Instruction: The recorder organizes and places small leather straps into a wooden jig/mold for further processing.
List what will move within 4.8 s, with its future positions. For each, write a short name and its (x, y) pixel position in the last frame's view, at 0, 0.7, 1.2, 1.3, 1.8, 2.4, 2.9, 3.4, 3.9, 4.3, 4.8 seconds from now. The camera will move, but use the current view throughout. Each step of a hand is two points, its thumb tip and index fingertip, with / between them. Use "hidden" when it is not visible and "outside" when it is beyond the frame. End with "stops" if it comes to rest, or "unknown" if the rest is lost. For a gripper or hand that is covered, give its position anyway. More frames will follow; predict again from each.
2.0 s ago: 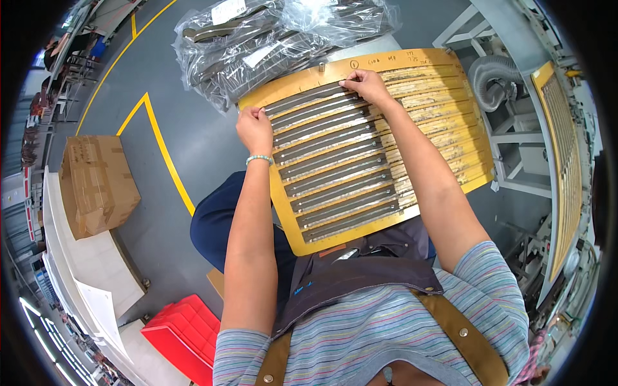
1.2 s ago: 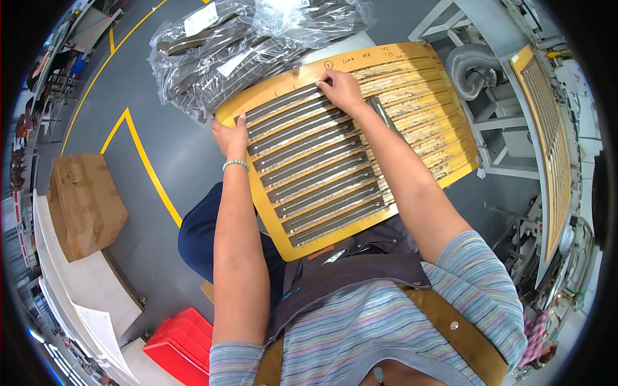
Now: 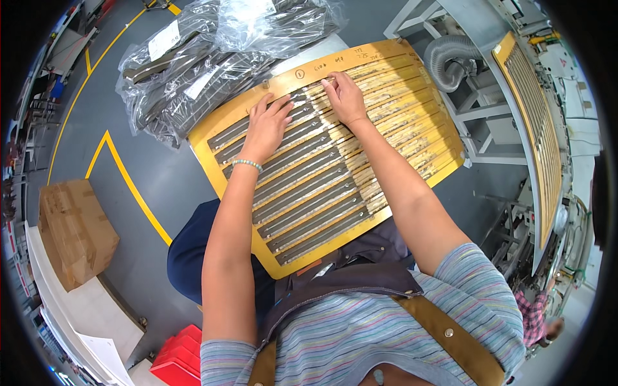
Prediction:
bunch of dark leather straps: hidden hidden hidden hidden (381, 153) (390, 139) (202, 3) (175, 51) stops
left hand: (286, 118)/(290, 105) (301, 114)/(303, 97) (244, 139)/(249, 123) (224, 151)/(229, 135) (221, 186)/(209, 180) (227, 182)/(227, 187) (229, 186)/(232, 192) (225, 188)/(213, 186) (317, 132)/(310, 110) (237, 166)/(237, 147) (296, 132)/(302, 115)
right hand: (323, 82)/(330, 77) (324, 82)/(330, 79) (326, 82)/(330, 80) (325, 81)/(330, 80) (369, 127)/(380, 109) (388, 130)/(380, 124) (173, 1)/(171, 4) (290, 55)/(287, 35) (358, 135)/(363, 114) (358, 136)/(362, 115) unknown

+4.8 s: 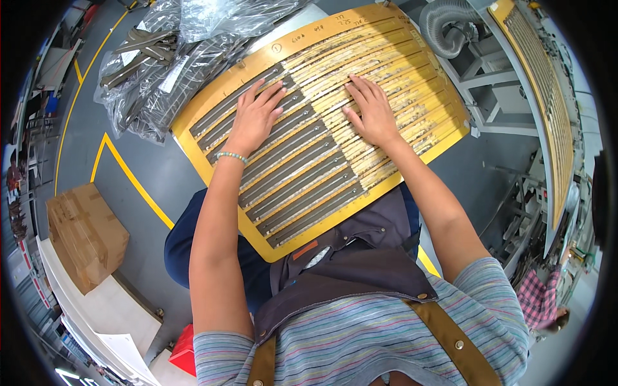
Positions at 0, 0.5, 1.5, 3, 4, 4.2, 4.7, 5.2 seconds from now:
left hand: (279, 109)/(284, 90) (290, 100)/(295, 82) (290, 113)/(300, 98) (294, 157)/(302, 138) (292, 161)/(306, 143) (302, 173)/(311, 151) (323, 156)/(335, 137) (313, 185)/(321, 166)

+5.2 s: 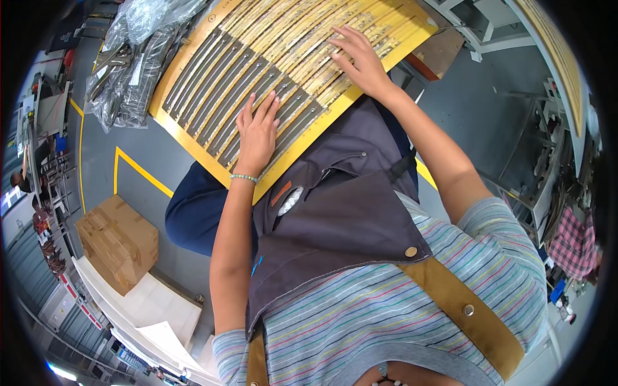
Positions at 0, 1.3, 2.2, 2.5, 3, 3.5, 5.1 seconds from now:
left hand: (277, 121)/(279, 101) (288, 137)/(289, 114) (318, 134)/(319, 110) (301, 152)/(294, 126) (195, 247)/(185, 215) outside (193, 145)/(209, 144)

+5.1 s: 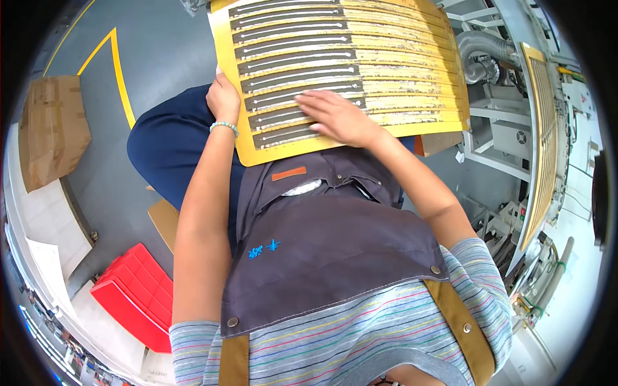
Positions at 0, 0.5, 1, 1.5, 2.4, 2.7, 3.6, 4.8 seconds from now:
yellow slotted jig with handwritten markings: (354, 62) (351, 59) (354, 61) (356, 60) (354, 58) (354, 58) (351, 61) (352, 76)
left hand: (218, 69)/(226, 80) (219, 71)/(227, 83) (220, 73)/(228, 84) (222, 74)/(231, 85) (222, 75)/(231, 85) (223, 75)/(233, 86) (222, 75)/(232, 86) (195, 73)/(215, 73)
right hand: (312, 127)/(301, 103) (270, 126)/(259, 106) (258, 116)/(246, 93) (287, 90)/(278, 68) (269, 60)/(261, 45) (268, 53)/(263, 39) (277, 19)/(276, 10) (425, 129)/(419, 116)

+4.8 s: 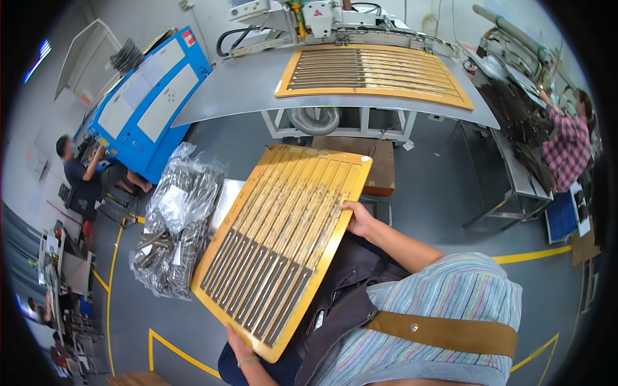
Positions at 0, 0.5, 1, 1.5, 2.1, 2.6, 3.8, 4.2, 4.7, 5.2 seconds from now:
yellow slotted jig with handwritten markings: (280, 246) (281, 251) (378, 127) (417, 104) (413, 93) (395, 98) (380, 108) (377, 121) (385, 110) (367, 90)
orange-yellow slotted jig with hinges: (365, 69) (365, 69) (365, 69) (365, 69) (288, 89) (299, 142) (280, 268) (277, 249) stops
left hand: (223, 323)/(234, 314) (218, 368)/(224, 354) (229, 198)/(230, 185) (301, 95)/(312, 100) (310, 110)/(308, 103) (288, 198)/(288, 187) (298, 330)/(290, 318) (315, 317)/(324, 308) unknown
right hand: (341, 206)/(333, 204) (362, 207)/(339, 201) (492, 158)/(480, 141) (420, 153)/(410, 137) (441, 152)/(433, 129) (456, 144)/(441, 117) (422, 135)/(403, 109) (383, 153)/(370, 134) (442, 128)/(447, 115) (406, 124)/(408, 101)

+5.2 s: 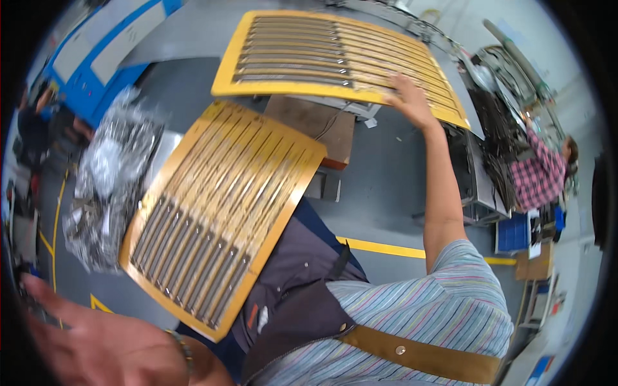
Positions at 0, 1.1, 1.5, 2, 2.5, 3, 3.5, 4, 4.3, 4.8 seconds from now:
yellow slotted jig with handwritten markings: (345, 56) (366, 37) (359, 39) (355, 37) (350, 36) (355, 35) (354, 48) (361, 37) (448, 95) (421, 81)
right hand: (380, 102)/(389, 79) (375, 76)/(391, 60) (370, 76)/(376, 63) (372, 77)/(378, 61) (369, 76)/(380, 63) (372, 71)/(384, 55) (375, 71)/(388, 62) (377, 68)/(386, 58) (377, 68)/(386, 57) (363, 70)/(365, 49)

